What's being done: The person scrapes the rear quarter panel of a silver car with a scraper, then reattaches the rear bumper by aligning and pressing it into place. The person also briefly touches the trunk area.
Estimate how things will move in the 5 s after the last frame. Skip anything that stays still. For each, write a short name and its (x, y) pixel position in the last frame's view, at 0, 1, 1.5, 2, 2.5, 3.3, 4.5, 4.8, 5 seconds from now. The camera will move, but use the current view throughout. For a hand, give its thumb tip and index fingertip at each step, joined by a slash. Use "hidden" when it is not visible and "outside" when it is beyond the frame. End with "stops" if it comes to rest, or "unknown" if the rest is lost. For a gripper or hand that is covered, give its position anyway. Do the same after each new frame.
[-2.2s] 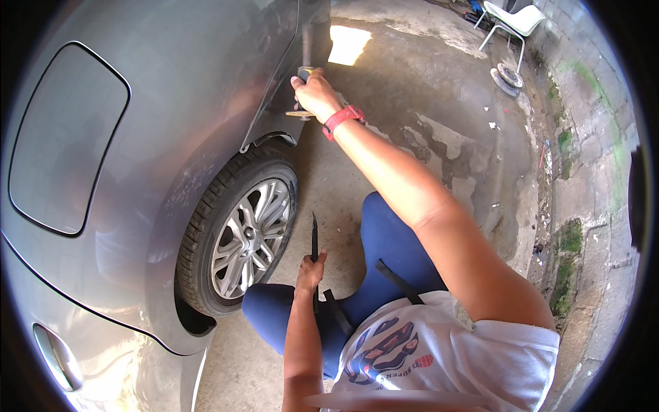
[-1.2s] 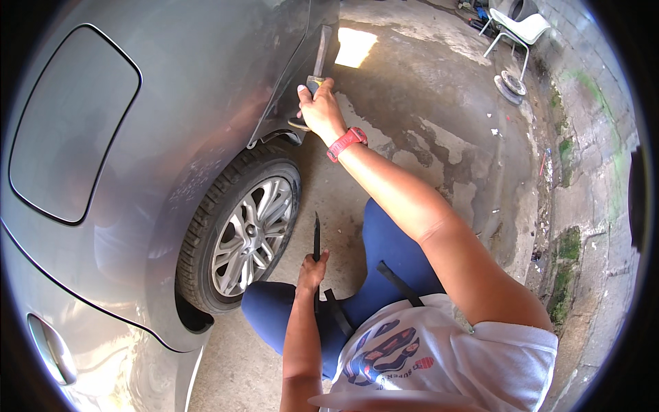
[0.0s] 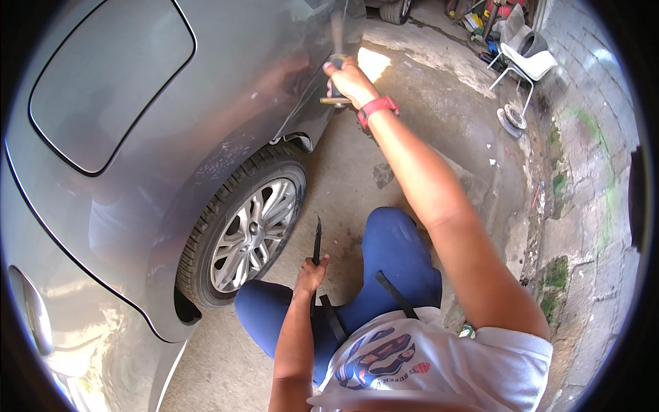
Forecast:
yellow-and-black handled scraper with metal tool: (337, 62) (352, 65) (336, 69) (328, 73) (331, 69) (331, 67) (334, 63) (333, 65) (338, 60)
left hand: (327, 256)/(314, 264) (321, 260)/(311, 269) (319, 264)/(312, 276) (318, 265)/(310, 278) (319, 263)/(311, 276) (320, 263)/(310, 275) (323, 262)/(313, 274) stops
right hand: (328, 62)/(339, 64) (333, 70)/(342, 69) (328, 74)/(328, 76) (320, 79)/(323, 83) (322, 75)/(331, 76) (324, 71)/(333, 74) (331, 65)/(343, 68) (326, 65)/(338, 69) (332, 59)/(340, 63)

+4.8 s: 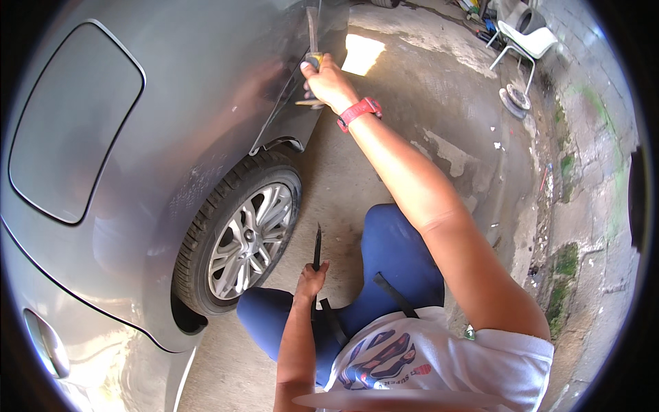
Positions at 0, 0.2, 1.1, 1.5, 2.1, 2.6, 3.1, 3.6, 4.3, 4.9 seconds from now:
yellow-and-black handled scraper with metal tool: (314, 60) (319, 54) (336, 40) (326, 57) (321, 64) (320, 67) (318, 67) (309, 63) (313, 63) (319, 64)
black flat pry bar: (316, 263) (319, 262) (324, 257) (324, 257) (325, 256) (325, 256) (325, 255) (326, 253) stops
right hand: (306, 61)/(320, 63) (311, 54)/(322, 57) (315, 39)/(324, 48) (311, 58)/(322, 64) (301, 67)/(315, 69) (300, 77)/(320, 71) (299, 75)/(318, 66) (291, 74)/(309, 64) (296, 69)/(309, 65) (299, 70)/(316, 70)

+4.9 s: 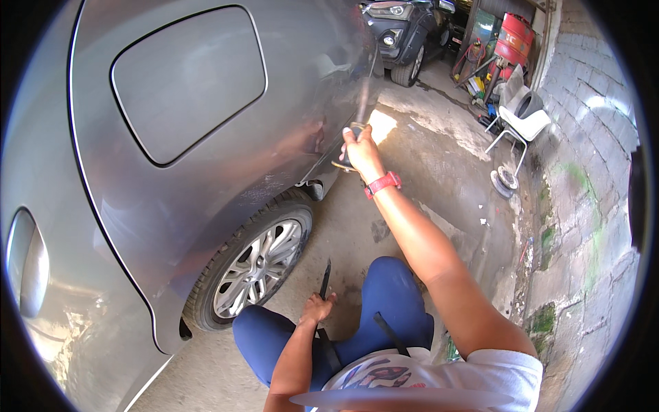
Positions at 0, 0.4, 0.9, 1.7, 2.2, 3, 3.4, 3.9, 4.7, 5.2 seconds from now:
yellow-and-black handled scraper with metal tool: (357, 129) (363, 130) (398, 78) (366, 65) (356, 104) (527, 387) (519, 247) (550, 210) (465, 50) (432, 48)
black flat pry bar: (322, 293) (324, 292) (334, 283) (328, 291) (329, 339) (254, 398) (315, 372) (400, 188) (445, 43) (429, 50)
left hand: (335, 294)/(316, 298) (337, 293)/(318, 297) (344, 283)/(328, 289) (338, 292)/(322, 297) (334, 332)/(337, 343) (278, 407)/outside (334, 371)/(321, 396) (416, 181)/(395, 205) (453, 41)/(445, 51) (425, 15)/(411, 15)
right hand: (342, 130)/(352, 134) (352, 129)/(357, 133) (385, 77)/(388, 80) (353, 65)/(364, 71) (353, 102)/(363, 103) (511, 393)/(510, 393) (512, 253)/(511, 252) (543, 223)/(543, 227) (460, 48)/(456, 54) (427, 48)/(426, 49)

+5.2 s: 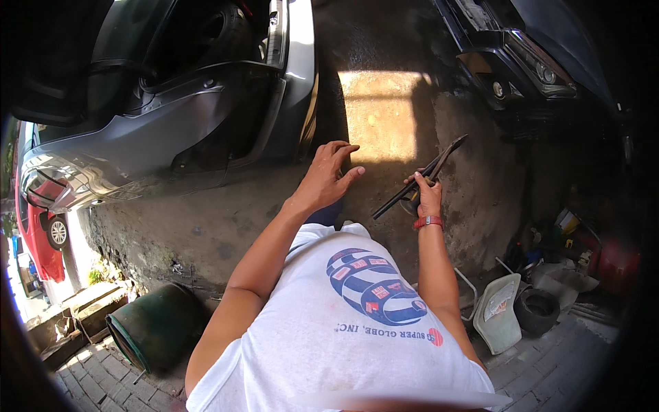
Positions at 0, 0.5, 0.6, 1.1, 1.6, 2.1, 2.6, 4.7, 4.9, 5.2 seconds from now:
yellow-and-black handled scraper with metal tool: (428, 180) (415, 109) (412, 97) (396, 50) (275, 22) (261, 63) (256, 51) hidden hidden hidden
black flat pry bar: (420, 177) (410, 110) (407, 98) (395, 53) (273, 26) (260, 74) (256, 60) hidden hidden hidden
left hand: (362, 171)/(356, 147) (228, 39)/(219, 34) (217, 40)/(206, 39) (208, 61)/(200, 70) (207, 76)/(202, 82) stops
right hand: (415, 174)/(418, 173) (427, 220)/(434, 213) (427, 205)/(433, 200) (395, 50)/(395, 52) (273, 23)/(273, 25) (258, 78)/(259, 78) (257, 66)/(250, 66) (433, 17)/(433, 17) (428, 9)/(430, 11) (427, 7)/(430, 10)

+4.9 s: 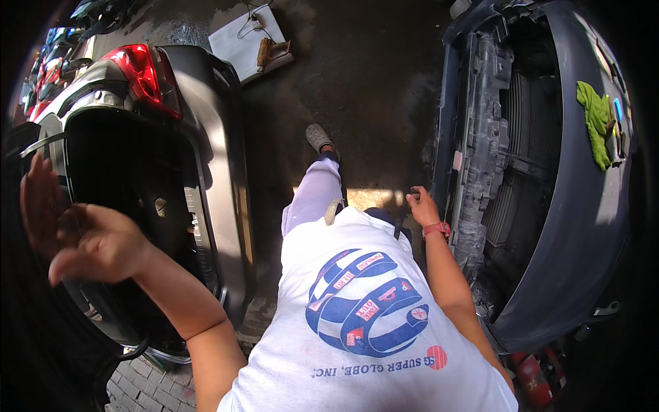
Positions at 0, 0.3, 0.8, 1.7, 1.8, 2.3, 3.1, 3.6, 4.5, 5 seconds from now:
right hand: (407, 197)/(413, 188) (413, 178)/(419, 175) (395, 82)/(397, 81) (349, 91)/(359, 90) (349, 90)/(359, 88) (350, 90)/(359, 89) (349, 88)/(360, 87) (348, 87)/(359, 85) (347, 89)/(358, 87) (345, 92)/(356, 90)

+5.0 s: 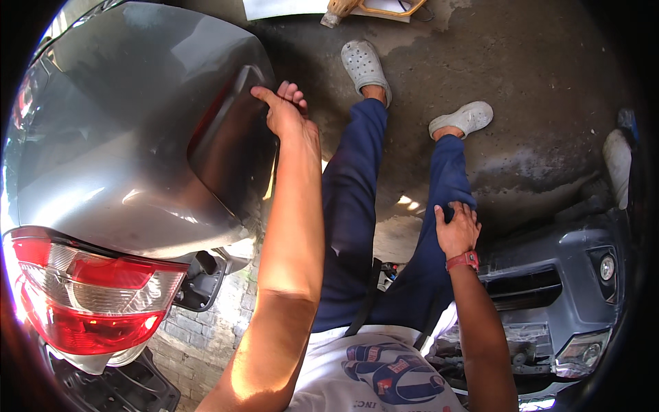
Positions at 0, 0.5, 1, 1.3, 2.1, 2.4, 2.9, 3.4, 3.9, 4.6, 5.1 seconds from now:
left hand: (250, 89)/(288, 83) (272, 123)/(309, 122) (337, 87)/(289, 58) (327, 68)/(277, 38) (424, 192)/(401, 171) (415, 191)/(392, 175) (423, 195)/(409, 174) (387, 260)/(392, 245) (393, 270)/(400, 261) (339, 273)/(345, 267) (254, 277)/(256, 269)
right hand: (439, 209)/(452, 205) (437, 207)/(451, 204) (445, 202)/(458, 198) (471, 179)/(477, 172) (473, 62)/(475, 52) outside (465, 152)/(471, 123) unknown

